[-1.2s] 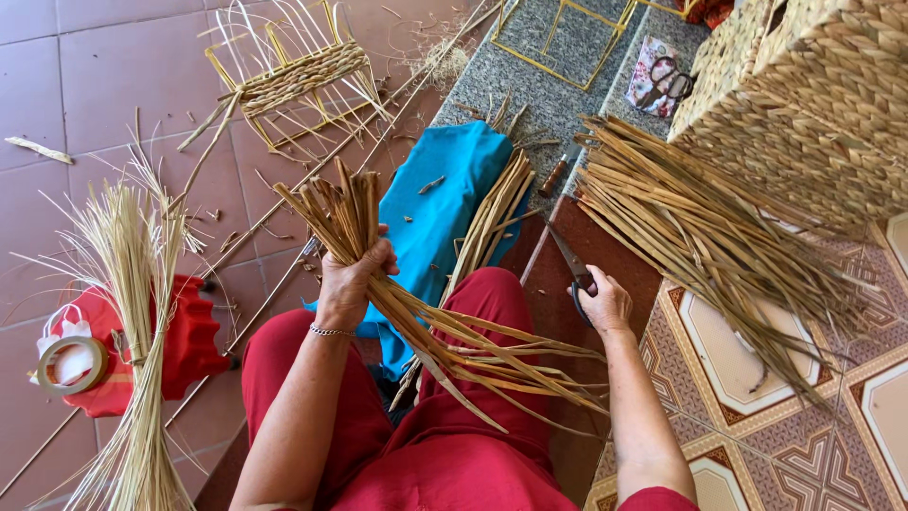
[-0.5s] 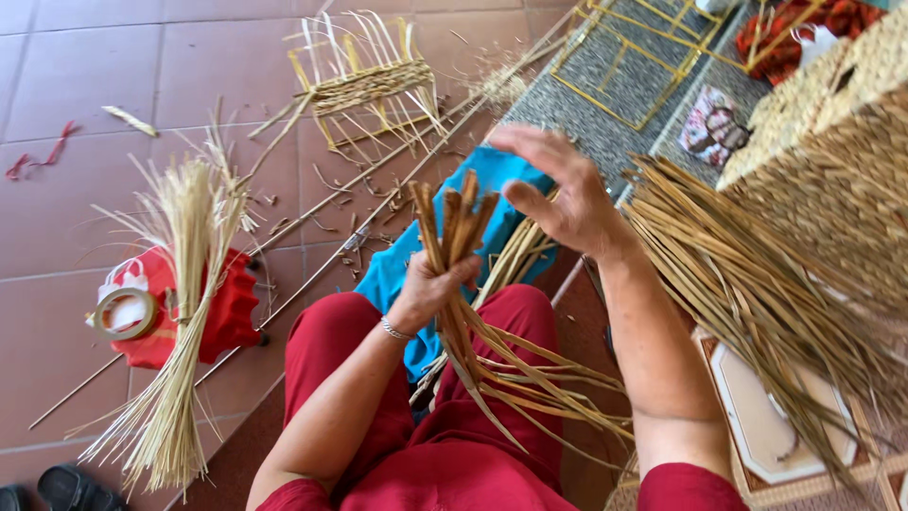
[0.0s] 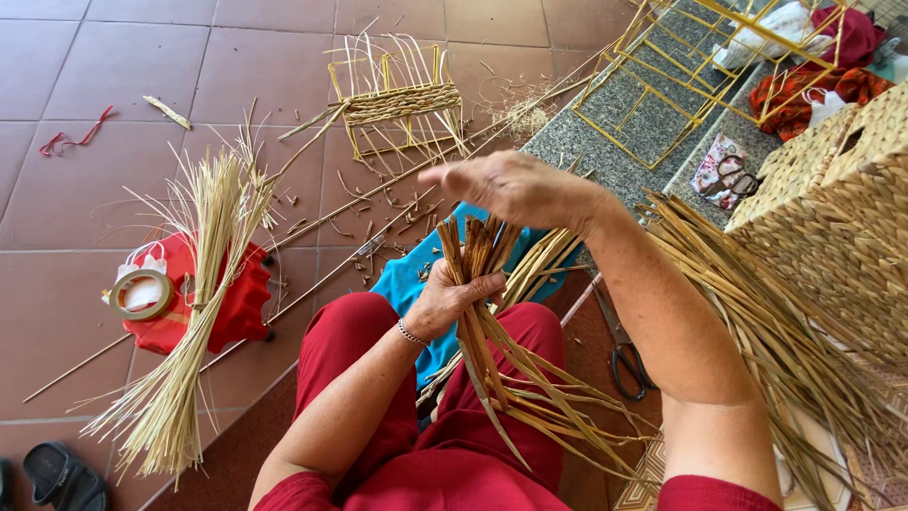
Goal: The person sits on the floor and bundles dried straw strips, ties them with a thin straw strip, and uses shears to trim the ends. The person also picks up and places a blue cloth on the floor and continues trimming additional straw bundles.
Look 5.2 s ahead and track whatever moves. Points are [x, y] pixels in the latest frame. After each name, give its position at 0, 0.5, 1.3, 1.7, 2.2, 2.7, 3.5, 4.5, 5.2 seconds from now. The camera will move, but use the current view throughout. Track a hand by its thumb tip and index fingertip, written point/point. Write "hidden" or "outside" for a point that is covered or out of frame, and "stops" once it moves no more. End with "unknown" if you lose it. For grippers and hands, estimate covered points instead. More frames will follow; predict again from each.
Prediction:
small bundle of brown straw strips: [485, 341] [485, 327] [392, 302] [407, 315] [389, 304] [376, 272] [339, 267] [328, 268] [307, 291]
large black-handled shears: [619, 341] [619, 341] [619, 341] [619, 341] [619, 341] [630, 354] [631, 359] [451, 267] [473, 261]
left hand: [499, 281]/[498, 278] [468, 241]/[472, 238] [217, 312]/[221, 316] [344, 345]/[299, 286] [423, 301]/[417, 260] [392, 261]/[399, 268] [343, 258]/[357, 263] [335, 259]/[349, 261] [311, 300]/[320, 301]
right hand: [447, 190]/[424, 186] [459, 214]/[441, 147] [464, 264]/[470, 272] [418, 294]/[423, 300] [489, 282]/[491, 240] [609, 388]/[629, 369] [616, 367]/[645, 363] [449, 284]/[447, 259] [511, 266]/[457, 259]

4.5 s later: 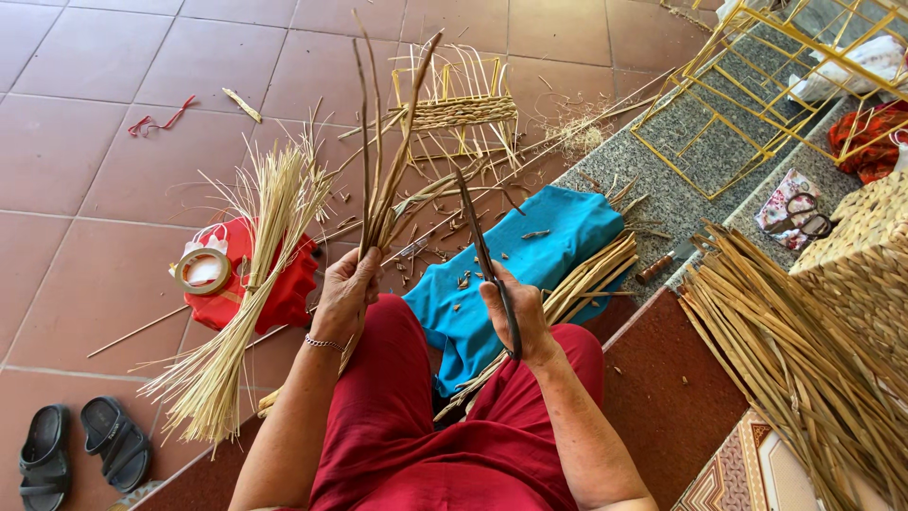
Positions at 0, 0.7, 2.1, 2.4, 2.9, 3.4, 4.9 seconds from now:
small bundle of brown straw strips: [366, 258] [345, 279] [341, 276] [347, 276] [372, 290] [367, 289] [354, 242]
large black-handled shears: [487, 267] [510, 263] [515, 260] [535, 255] [516, 266] [504, 267] [583, 270]
left hand: [374, 251]/[386, 253] [348, 288]/[356, 289] [349, 281]/[353, 292] [356, 283]/[365, 281] [380, 302]/[388, 282] [375, 299]/[385, 287] [374, 256]/[370, 240]
right hand: [483, 284]/[483, 259] [548, 271]/[492, 261] [517, 281]/[505, 240] [541, 284]/[528, 233] [518, 285]/[510, 246] [498, 283]/[497, 255] [578, 283]/[567, 267]

